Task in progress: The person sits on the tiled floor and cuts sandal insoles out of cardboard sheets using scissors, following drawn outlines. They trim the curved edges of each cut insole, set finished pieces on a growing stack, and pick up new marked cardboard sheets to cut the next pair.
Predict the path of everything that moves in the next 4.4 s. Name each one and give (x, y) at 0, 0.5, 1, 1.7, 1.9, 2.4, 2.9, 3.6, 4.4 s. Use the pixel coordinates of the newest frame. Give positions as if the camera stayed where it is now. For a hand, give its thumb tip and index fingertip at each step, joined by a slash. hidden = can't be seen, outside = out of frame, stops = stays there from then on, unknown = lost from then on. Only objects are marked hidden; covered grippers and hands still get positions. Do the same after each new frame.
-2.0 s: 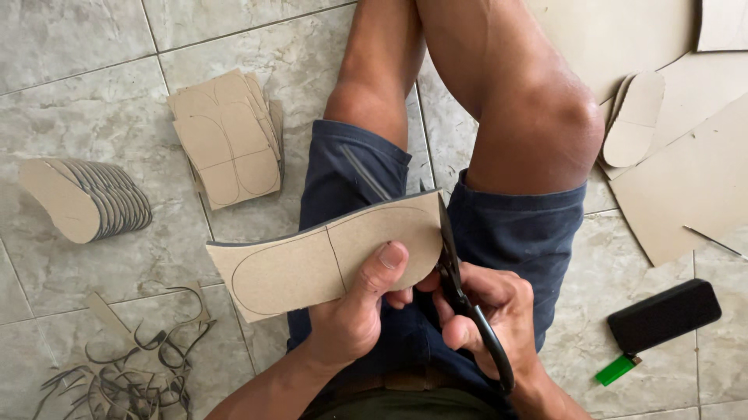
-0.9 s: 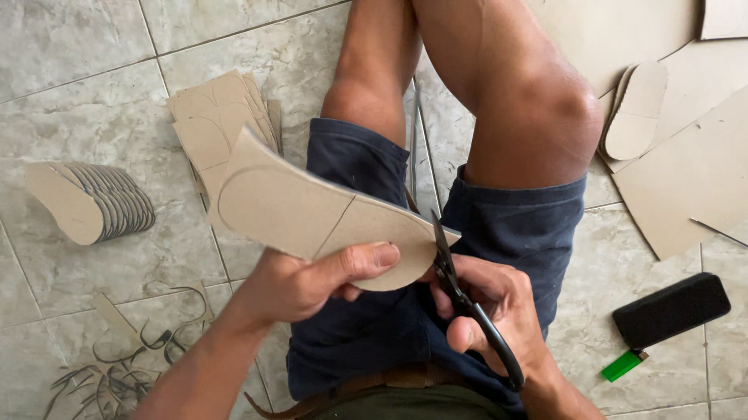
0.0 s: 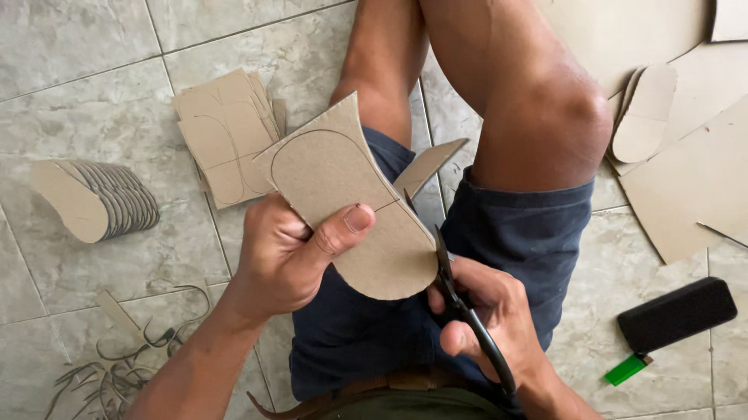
black scissors: (456, 299) (453, 304) (464, 316) (482, 345) (492, 369) (461, 281) (464, 309) (459, 315) (464, 299)
cardboard insole with gray backing: (353, 210) (370, 226) (389, 248) (407, 281) (417, 297) (426, 320) (415, 330) (384, 340) (357, 285)
left hand: (361, 218)/(358, 229) (380, 233)/(388, 235) (397, 253)/(405, 254) (407, 260)/(412, 269) (401, 257)/(404, 262) (413, 275)/(423, 274) (416, 280)/(425, 278) (407, 295)/(425, 298) (397, 261)/(424, 272)
right hand: (453, 342)/(438, 303) (439, 352)/(454, 316) (435, 318)/(437, 303) (437, 323)/(455, 318) (440, 329)/(447, 312) (432, 332)/(436, 305) (434, 322)/(439, 303) (432, 340)/(453, 331) (444, 328)/(428, 286)

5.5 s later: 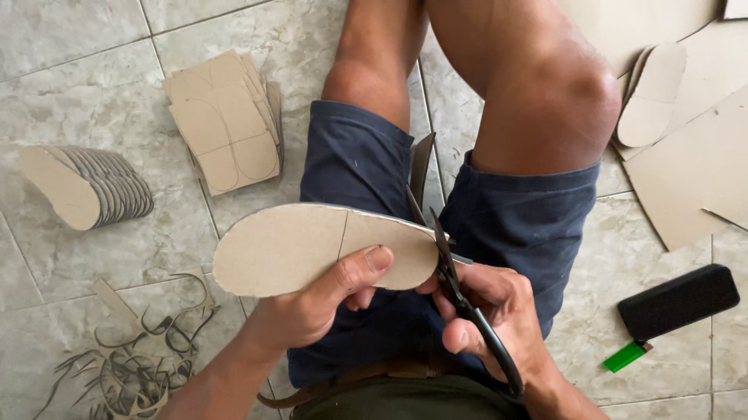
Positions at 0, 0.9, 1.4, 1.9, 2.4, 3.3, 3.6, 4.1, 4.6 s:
black scissors: (459, 299) (453, 300) (517, 268) (479, 257) (486, 242) (577, 222) (619, 256) outside (623, 187)
cardboard insole with gray backing: (333, 250) (331, 230) (420, 257) (406, 213) (407, 226) (506, 232) (539, 216) outside (663, 93)
cardboard insole with gray backing: (420, 173) (420, 173) (420, 173) (420, 173) (420, 173) (420, 173) (420, 173) (463, 174) (476, 167)
left hand: (381, 251)/(386, 270) (375, 261)/(366, 269) (383, 236)/(403, 179) (387, 219)/(403, 202) (394, 236)/(407, 220) (472, 255)/(533, 228) (390, 217)/(420, 189) (419, 209)/(437, 193) (386, 168)/(399, 149)
right hand: (447, 338)/(429, 295) (443, 352)/(447, 315) (465, 312)/(451, 280) (446, 279)/(443, 259) (460, 254)/(454, 251) (532, 258)/(514, 248) (553, 258)/(553, 248) outside (592, 183)/(591, 183)

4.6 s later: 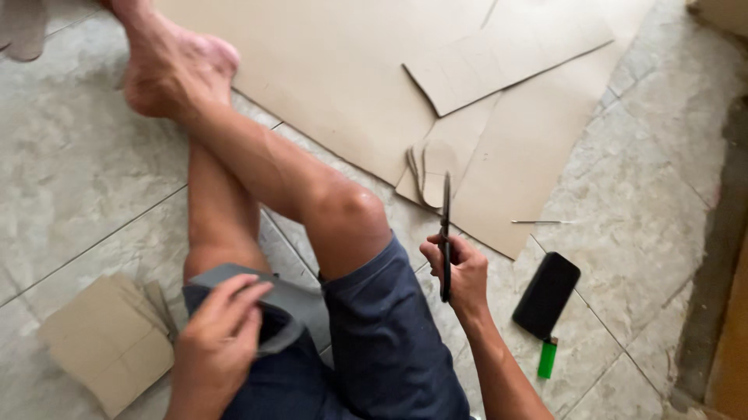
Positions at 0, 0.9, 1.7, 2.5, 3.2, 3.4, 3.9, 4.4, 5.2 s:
black scissors: (445, 239) (342, 329) (344, 380) (344, 384) (340, 388) (335, 391) (336, 384) (319, 382) (331, 385)
cardboard insole with gray backing: (275, 303) (235, 353) (268, 419) outside outside outside outside (217, 414) (215, 408)
left hand: (256, 315)/(261, 295) (183, 335)/(196, 311) (237, 377)/(257, 373) (248, 383)/(269, 379) (248, 399)/(271, 397) (246, 398)/(269, 395) (191, 348)/(213, 375) (258, 375)/(283, 369) (255, 385)/(268, 383)
right hand: (424, 246)/(428, 244) (342, 367)/(344, 357) (302, 402)/(300, 359) (319, 403)/(314, 374) outside/(323, 393) outside/(322, 397) outside/(321, 402) outside/(293, 374) outside/(314, 380)

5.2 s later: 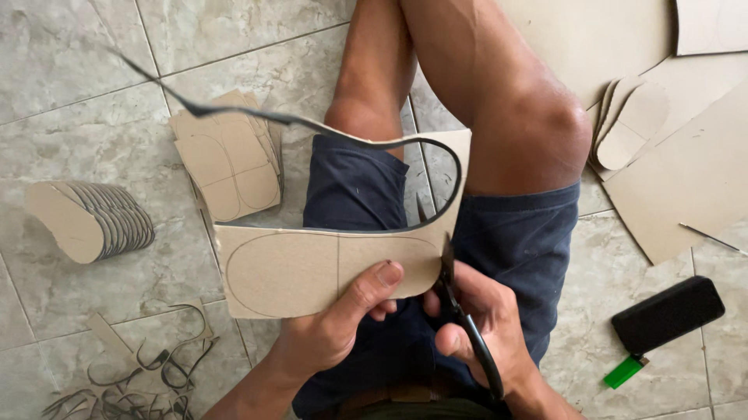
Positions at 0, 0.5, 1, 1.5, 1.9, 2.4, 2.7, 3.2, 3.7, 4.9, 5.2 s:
black scissors: (456, 306) (447, 305) (446, 313) (448, 316) (449, 316) (467, 333) (477, 354) (467, 321) (459, 315) stops
cardboard insole with gray backing: (337, 271) (328, 246) (338, 238) (350, 227) (362, 242) (385, 268) (397, 280) (406, 303) (405, 317) (376, 334) (347, 294)
left hand: (387, 269)/(393, 273) (378, 267)/(377, 270) (381, 278)/(380, 282) (362, 240)/(365, 247) (375, 247)/(377, 260) (393, 272)/(402, 287) (402, 287)/(412, 297) (395, 280)/(406, 301) (396, 289)/(410, 288) (392, 310)/(404, 311) (371, 252)/(384, 271)
right hand: (453, 345)/(424, 289) (446, 352)/(420, 306) (449, 358)/(428, 314) (438, 353)/(425, 305) (423, 343)/(435, 324) (428, 335)/(433, 317) (427, 340)/(434, 322) (428, 332)/(428, 315) (432, 330)/(437, 321) (437, 345)/(446, 332) (438, 344)/(433, 320)

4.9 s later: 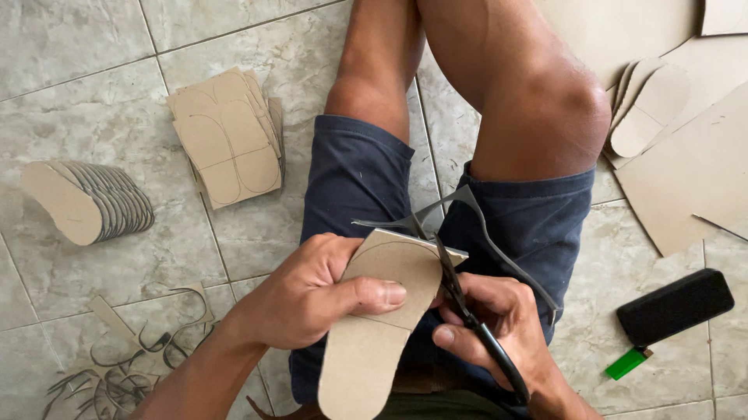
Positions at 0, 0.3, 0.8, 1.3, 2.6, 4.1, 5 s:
black scissors: (460, 301) (461, 300) (469, 295) (468, 303) (450, 304) (487, 229) (485, 270)
cardboard insole with gray backing: (376, 321) (347, 280) (359, 277) (349, 269) (331, 256) (401, 223) (364, 237)
left hand: (393, 296)/(406, 298) (372, 236)/(386, 256) (400, 261)/(429, 261) (391, 268)/(403, 260) (359, 283)/(362, 276) (383, 241)/(396, 231) (384, 266)/(405, 269)
right hand: (439, 333)/(448, 320) (440, 332)/(435, 307) (459, 333)/(437, 286) (457, 343)/(444, 304) (446, 369)/(455, 336) (457, 254)/(461, 250) (464, 323)/(484, 274)

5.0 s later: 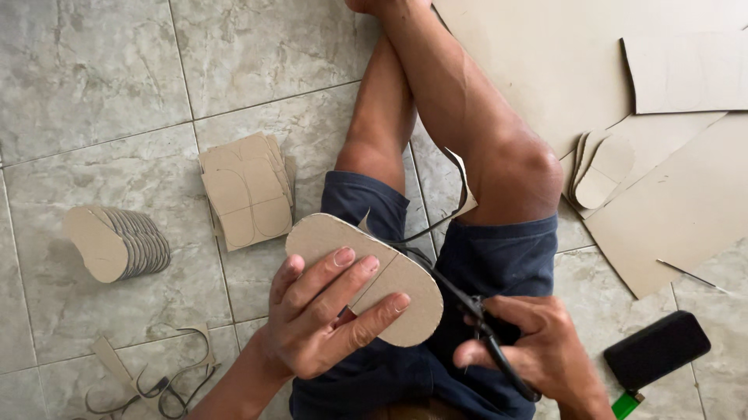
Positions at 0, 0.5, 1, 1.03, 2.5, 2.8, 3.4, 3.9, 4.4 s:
black scissors: (475, 308) outside (564, 232) (563, 231) (407, 198) (406, 201) (472, 143) (495, 109) (465, 127)
cardboard insole with gray backing: (367, 278) outside (600, 175) stops
rectangular marked cardboard sheet: (248, 201) (248, 201) (248, 201) (248, 201) (243, 195) (264, 172) (424, 147) (426, 135) (416, 136)
left hand: (387, 299)/(405, 297) (473, 299)/(491, 265) (424, 255)/(421, 213) (415, 255)/(414, 221) (291, 210)/(245, 179) (183, 202)/(246, 159) (437, 210)/(420, 141) (381, 144)/(404, 131) (387, 135)/(405, 122)
right hand: (458, 357)/(474, 313) outside (543, 242)/(536, 253) (542, 242)/(540, 249) (394, 218)/(418, 199) (392, 217)/(421, 201) (438, 163)/(442, 160) (473, 138)/(476, 131) (446, 147)/(462, 149)

